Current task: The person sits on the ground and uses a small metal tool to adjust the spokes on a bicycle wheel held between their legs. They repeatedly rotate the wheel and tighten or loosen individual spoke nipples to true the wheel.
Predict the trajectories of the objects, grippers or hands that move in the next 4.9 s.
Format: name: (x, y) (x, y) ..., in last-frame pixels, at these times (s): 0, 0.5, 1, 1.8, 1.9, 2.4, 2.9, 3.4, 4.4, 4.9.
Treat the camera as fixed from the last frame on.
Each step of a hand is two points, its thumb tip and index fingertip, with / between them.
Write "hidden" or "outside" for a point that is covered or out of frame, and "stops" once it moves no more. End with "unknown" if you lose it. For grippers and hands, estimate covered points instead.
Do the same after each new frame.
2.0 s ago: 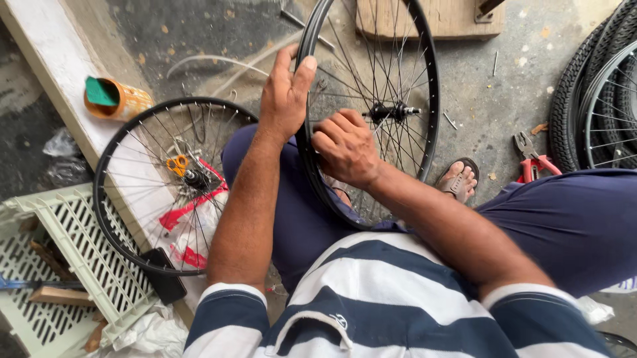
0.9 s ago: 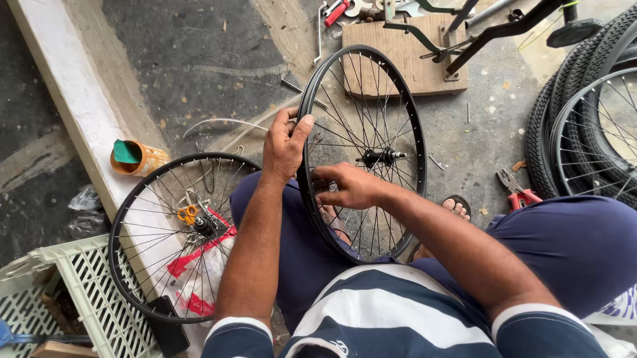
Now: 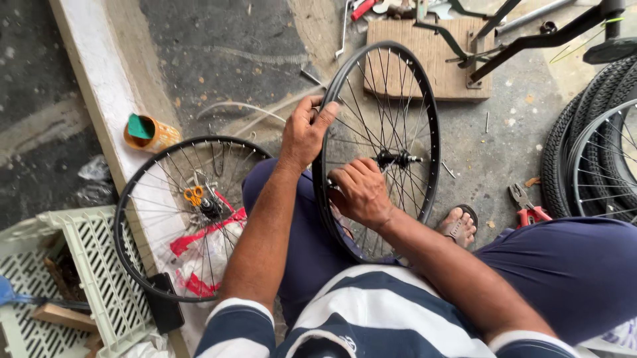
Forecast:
black-rimmed bicycle wheel: (377, 155) (381, 149) (384, 150) (386, 145) (382, 147) (387, 146) (386, 144) (384, 149) (376, 152) (376, 150)
small metal spoke wrench: (333, 184) (356, 158) (339, 156) (339, 159) (338, 170) (354, 134) (343, 134) (346, 131) (342, 118) (345, 123)
left hand: (334, 106)/(329, 106) (333, 125)/(323, 122) (337, 118)/(326, 128) (341, 109)/(326, 124) (337, 100)/(331, 106) (342, 116)/(332, 119) (342, 108)/(332, 117) (333, 108)/(331, 118) (318, 108)/(331, 87) (315, 113)/(337, 88)
right hand: (330, 189)/(331, 174) (356, 168)/(355, 158) (342, 175)/(337, 155) (338, 176)/(338, 155) (329, 177)/(331, 154) (346, 145)/(350, 128) (348, 127)/(350, 126) (349, 133)/(329, 125) (345, 111)/(336, 105) (339, 119)/(346, 116)

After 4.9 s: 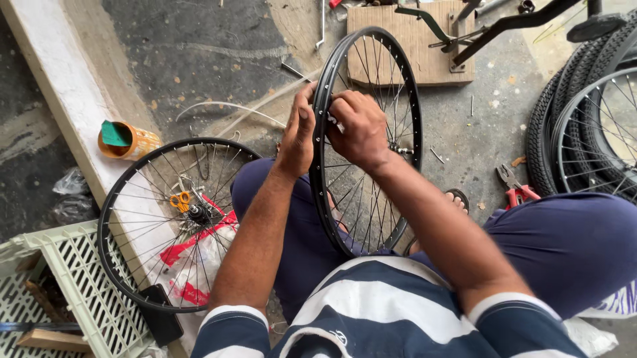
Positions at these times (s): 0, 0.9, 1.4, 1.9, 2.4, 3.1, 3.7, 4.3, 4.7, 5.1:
small metal spoke wrench: (332, 119) (331, 118) (336, 121) (342, 124) (332, 126) (333, 127) (332, 122) (330, 120) (329, 119) (347, 118)
left hand: (301, 111)/(321, 83) (314, 122)/(317, 82) (318, 114)/(320, 79) (338, 82)/(332, 47) (333, 152)/(307, 97) (334, 150)/(304, 102) (338, 151)/(306, 101) (339, 153)/(307, 104) (334, 99)/(322, 70) (332, 152)/(312, 96)
right hand: (326, 115)/(333, 112) (329, 125)/(335, 118) (334, 121)/(324, 112) (350, 120)/(343, 118) (328, 111)/(319, 120) (329, 135)/(331, 124) (327, 136)/(317, 118) (330, 123)/(316, 115) (327, 131)/(327, 116) (345, 131)/(348, 118)

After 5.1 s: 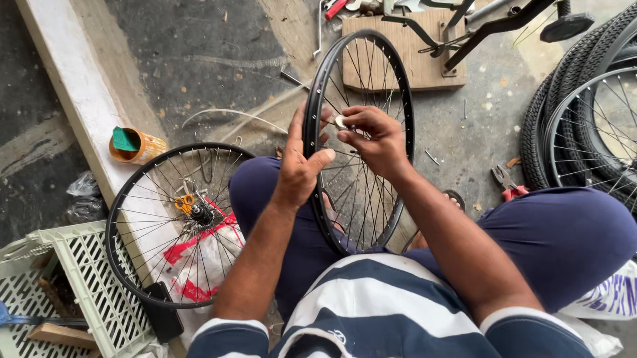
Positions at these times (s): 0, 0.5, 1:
right hand: (341, 134)/(344, 122) (330, 115)/(317, 116) (335, 117)/(339, 117)

